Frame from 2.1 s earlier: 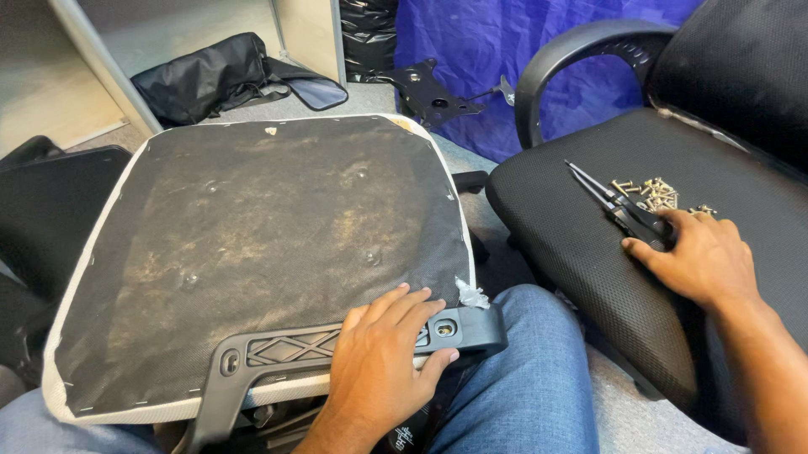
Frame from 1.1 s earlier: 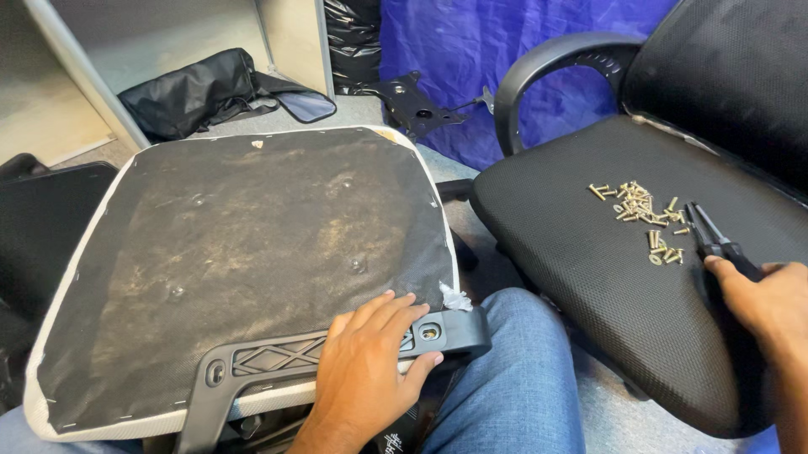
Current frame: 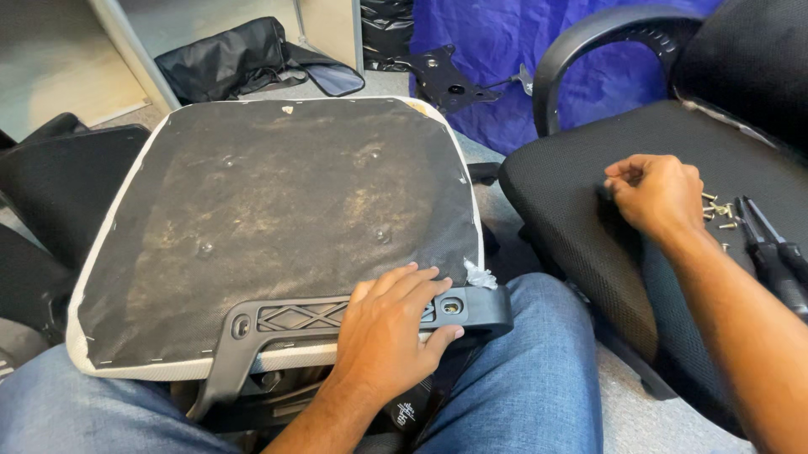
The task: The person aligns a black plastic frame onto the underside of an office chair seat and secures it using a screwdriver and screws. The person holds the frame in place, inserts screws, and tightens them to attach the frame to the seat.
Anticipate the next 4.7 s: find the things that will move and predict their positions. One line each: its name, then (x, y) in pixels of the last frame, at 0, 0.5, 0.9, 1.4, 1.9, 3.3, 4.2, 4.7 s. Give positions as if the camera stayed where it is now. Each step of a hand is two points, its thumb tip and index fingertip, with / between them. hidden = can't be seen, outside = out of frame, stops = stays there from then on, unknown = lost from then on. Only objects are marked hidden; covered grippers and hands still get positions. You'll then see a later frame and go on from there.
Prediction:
black-handled screwdriver with thin shaft: (788, 252) (788, 252) (788, 252) (788, 252) (788, 252) (774, 245) stops
brass-colored screw: (566, 228) (465, 296) (453, 307) (446, 311) (447, 312) (451, 302) stops
left hand: (459, 334)/(445, 286) (457, 337)/(444, 287) (457, 335)/(443, 286) (454, 334)/(442, 289) (452, 328)/(453, 298) (456, 317)/(451, 303) (449, 310)/(460, 303) (455, 314)/(457, 301)
right hand: (612, 184)/(612, 175) (472, 297)/(467, 283) (462, 310)/(459, 295) (455, 317)/(453, 303) (455, 318)/(455, 304) (741, 284)/(758, 272) (794, 270)/(797, 273) outside

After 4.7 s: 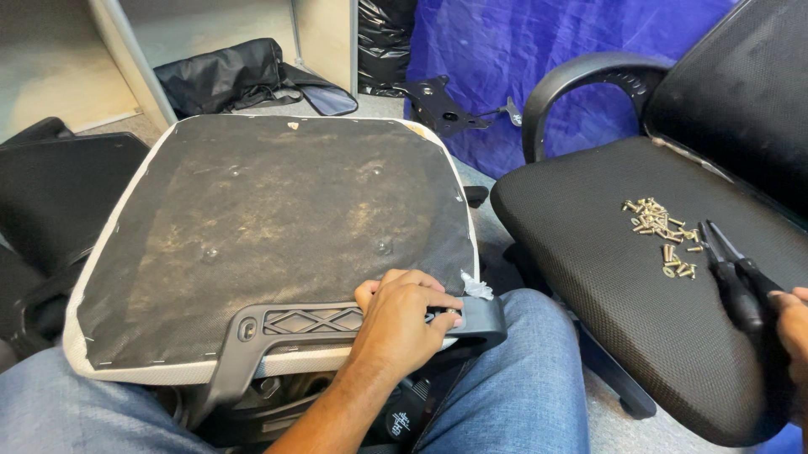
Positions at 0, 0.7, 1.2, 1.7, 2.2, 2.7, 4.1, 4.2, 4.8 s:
black-handled screwdriver with thin shaft: (751, 272) (662, 193) (522, 225) (507, 234) (499, 238) (502, 233) (520, 228) (520, 225) (510, 231)
right hand: (782, 298)/(788, 296) (722, 188)/(755, 157) (550, 197)/(572, 147) (527, 227)/(541, 168) (497, 241)/(510, 170) (501, 234)/(524, 161) (547, 212)/(551, 154) (548, 213)/(550, 151) (539, 216)/(548, 152)

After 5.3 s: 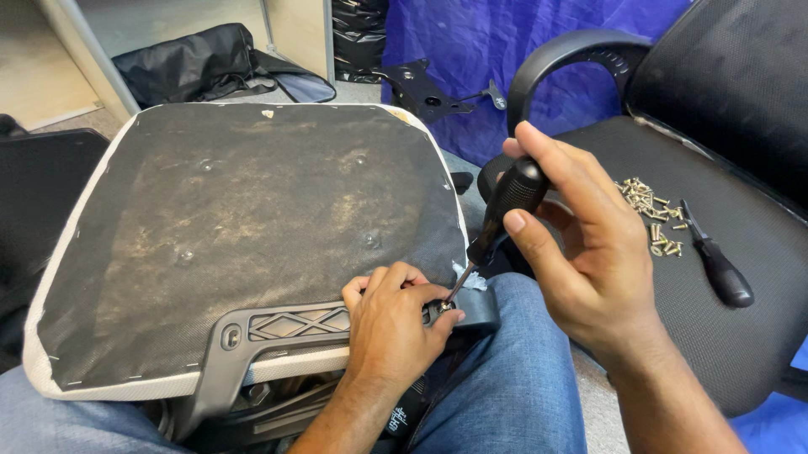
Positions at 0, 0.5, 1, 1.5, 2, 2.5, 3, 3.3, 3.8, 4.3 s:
right hand: (508, 220)/(524, 137) (521, 213)/(528, 147) (537, 208)/(524, 150) (539, 204)/(527, 148) (536, 213)/(525, 148) (531, 216)/(522, 149) (516, 213)/(515, 152) (523, 215)/(520, 153) (548, 215)/(517, 162) (534, 205)/(518, 151)

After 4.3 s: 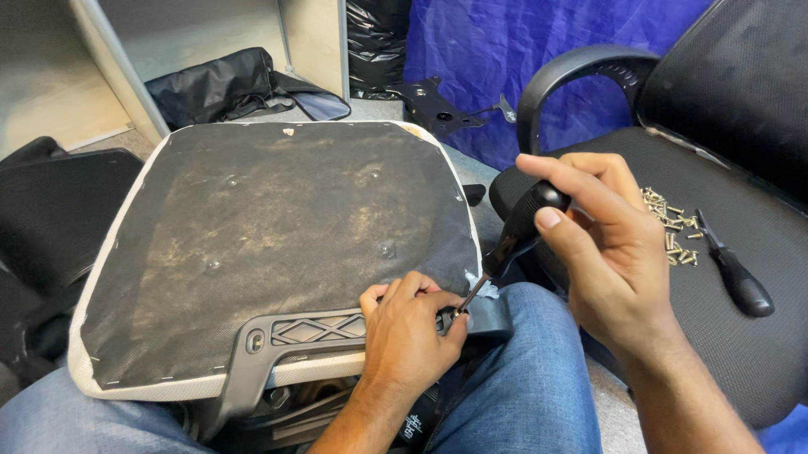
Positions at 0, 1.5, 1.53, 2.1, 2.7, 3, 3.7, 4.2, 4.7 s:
left hand: (465, 322)/(459, 306) (467, 329)/(461, 307) (468, 328)/(461, 307) (473, 336)/(456, 297) (458, 352)/(455, 295) (453, 348)/(453, 294) (451, 319)/(442, 308) (446, 338)/(446, 313) (447, 340)/(446, 317)
right hand: (543, 216)/(526, 164) (513, 226)/(516, 176) (513, 226)/(517, 176) (513, 233)/(519, 184) (517, 229)/(526, 181) (543, 221)/(530, 169) (532, 218)/(525, 173) (541, 221)/(535, 168) (557, 218)/(533, 173)

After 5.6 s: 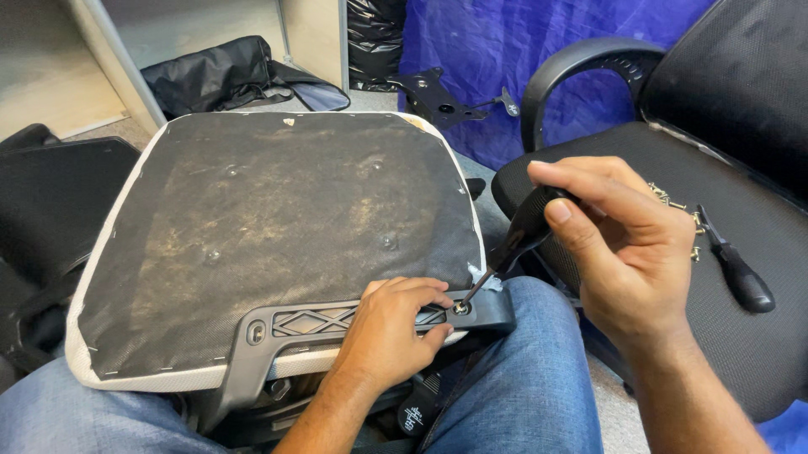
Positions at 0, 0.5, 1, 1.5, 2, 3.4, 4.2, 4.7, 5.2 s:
right hand: (551, 209)/(540, 174) (567, 214)/(533, 172) (560, 215)/(538, 166) (531, 218)/(536, 174) (531, 217)/(542, 162) (545, 218)/(540, 165) (546, 213)/(539, 170) (535, 211)/(538, 164) (527, 212)/(531, 164)

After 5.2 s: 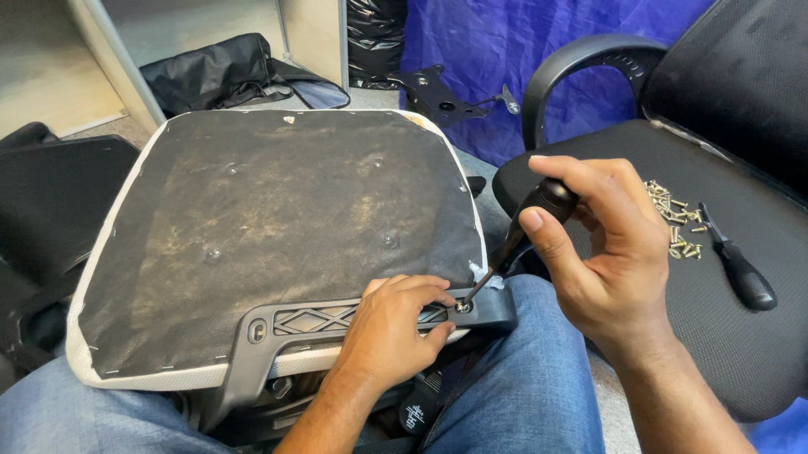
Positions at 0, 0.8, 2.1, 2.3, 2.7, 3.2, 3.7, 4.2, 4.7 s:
right hand: (531, 208)/(536, 159) (553, 206)/(544, 164) (524, 213)/(538, 165) (549, 211)/(546, 159) (532, 214)/(538, 169) (533, 217)/(536, 168) (535, 216)/(535, 167) (545, 207)/(546, 161) (557, 206)/(552, 155)

